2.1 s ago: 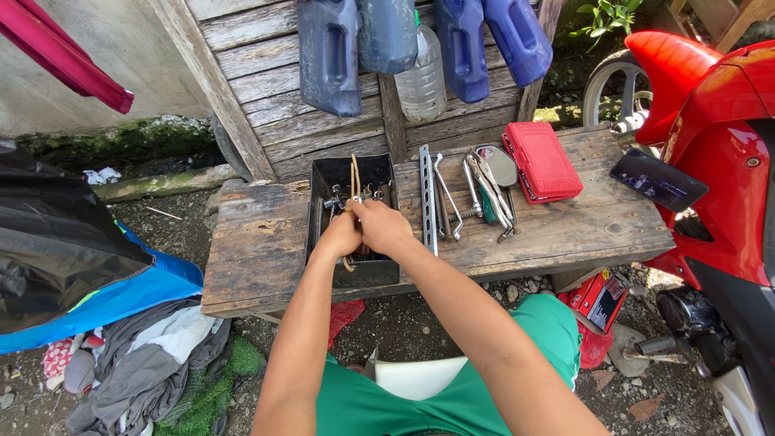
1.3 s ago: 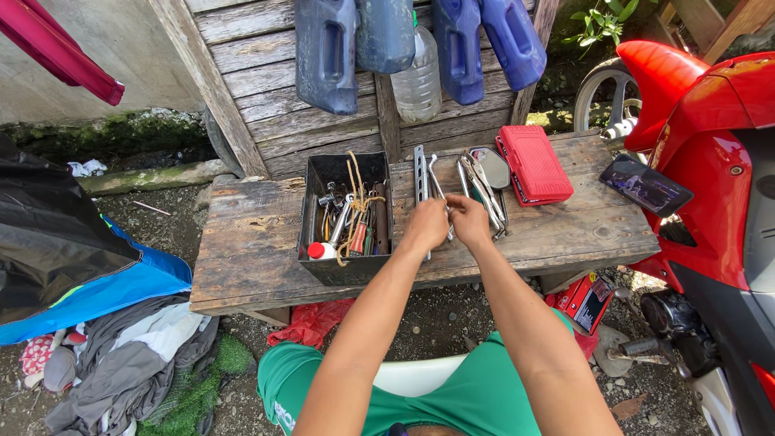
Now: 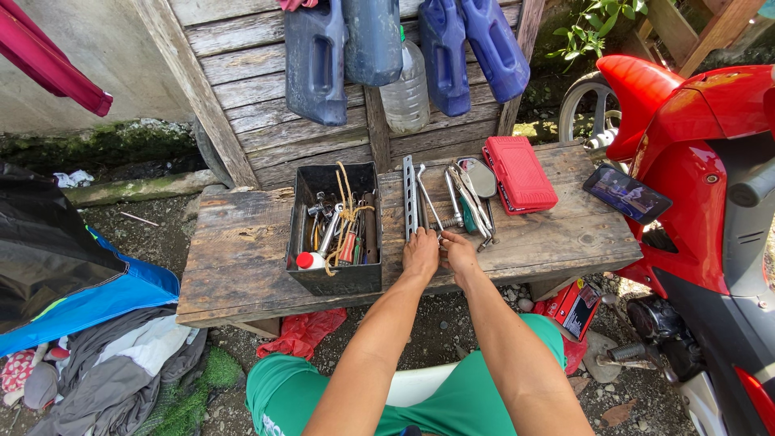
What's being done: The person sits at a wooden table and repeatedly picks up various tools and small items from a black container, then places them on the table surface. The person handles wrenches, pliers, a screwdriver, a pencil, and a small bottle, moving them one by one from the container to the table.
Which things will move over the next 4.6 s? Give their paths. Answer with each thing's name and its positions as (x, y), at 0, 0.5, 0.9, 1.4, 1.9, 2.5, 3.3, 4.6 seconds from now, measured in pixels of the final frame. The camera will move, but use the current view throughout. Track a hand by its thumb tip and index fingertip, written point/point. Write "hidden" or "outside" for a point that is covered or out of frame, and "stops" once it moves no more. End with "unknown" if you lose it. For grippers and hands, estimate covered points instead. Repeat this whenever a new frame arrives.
rusty metal rod: (425, 211) hidden hidden hidden hidden hidden hidden (309, 178)
left hand: (430, 246)/(430, 237) (439, 219)/(436, 213) (433, 188)/(429, 180) (395, 134)/(392, 131) (325, 122)/(323, 117) (310, 148)/(309, 143) (304, 147)/(303, 142) (284, 158)/(279, 138)
right hand: (445, 240)/(440, 232) (442, 213)/(435, 206) (432, 187)/(423, 190) (393, 158)/(393, 147) (332, 150)/(327, 140) (319, 183)/(309, 155) (318, 189)/(309, 152) (331, 218)/(324, 197)

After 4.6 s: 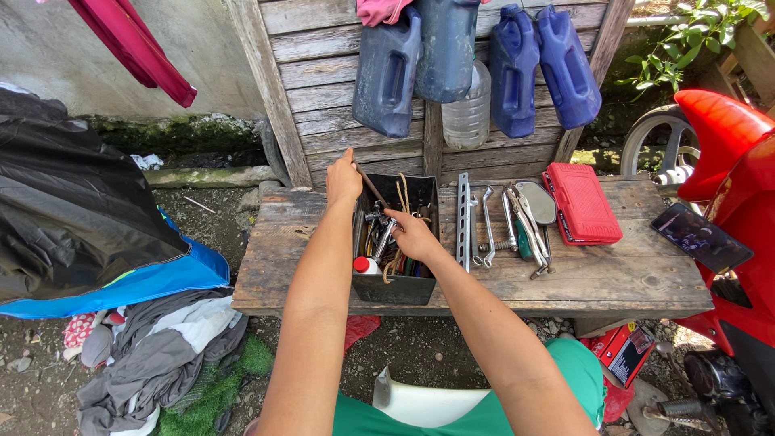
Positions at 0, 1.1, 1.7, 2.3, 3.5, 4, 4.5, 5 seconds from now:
silver offset ring wrench: (488, 225) (488, 225) (488, 225) (505, 220) (495, 229) (502, 214) (475, 173) (406, 192)
left hand: (353, 167)/(349, 147) (436, 181)/(440, 166) (495, 222)/(497, 201) (488, 259)/(485, 235) (493, 258)/(492, 253) (495, 248)/(495, 240) (472, 222)/(473, 208) (412, 235)/(406, 200)
right hand: (392, 230)/(387, 208) (443, 205)/(442, 174) (504, 227)/(500, 209) (494, 258)/(492, 242) (499, 253)/(493, 245) (501, 237)/(499, 226) (476, 201)/(475, 181) (408, 214)/(401, 203)

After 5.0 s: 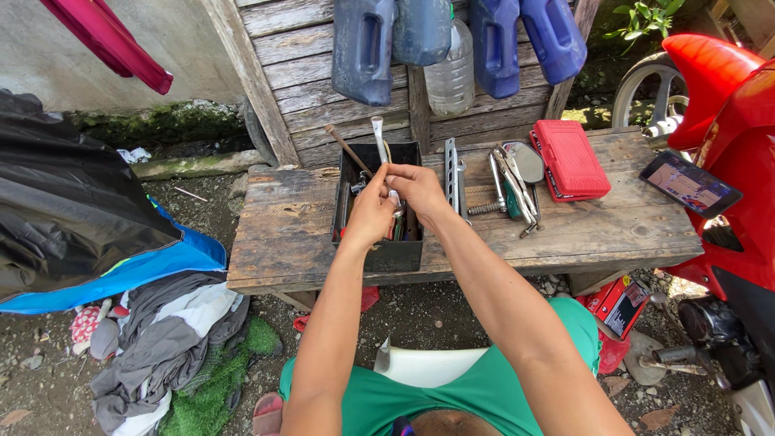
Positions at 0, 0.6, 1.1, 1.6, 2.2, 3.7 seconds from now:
silver offset ring wrench: (384, 155) (354, 198) (350, 169) (353, 159) (349, 158) (341, 153)
left hand: (394, 198)/(386, 164) (351, 195)/(359, 178) (328, 143)/(335, 147) (318, 119)/(326, 132) (330, 125)/(304, 123) (508, 203)/(501, 190)
right hand: (389, 178)/(382, 169) (366, 191)/(359, 181) (391, 190)/(383, 177) (389, 196)/(380, 184) (387, 198)/(379, 188) (519, 212)/(525, 197)

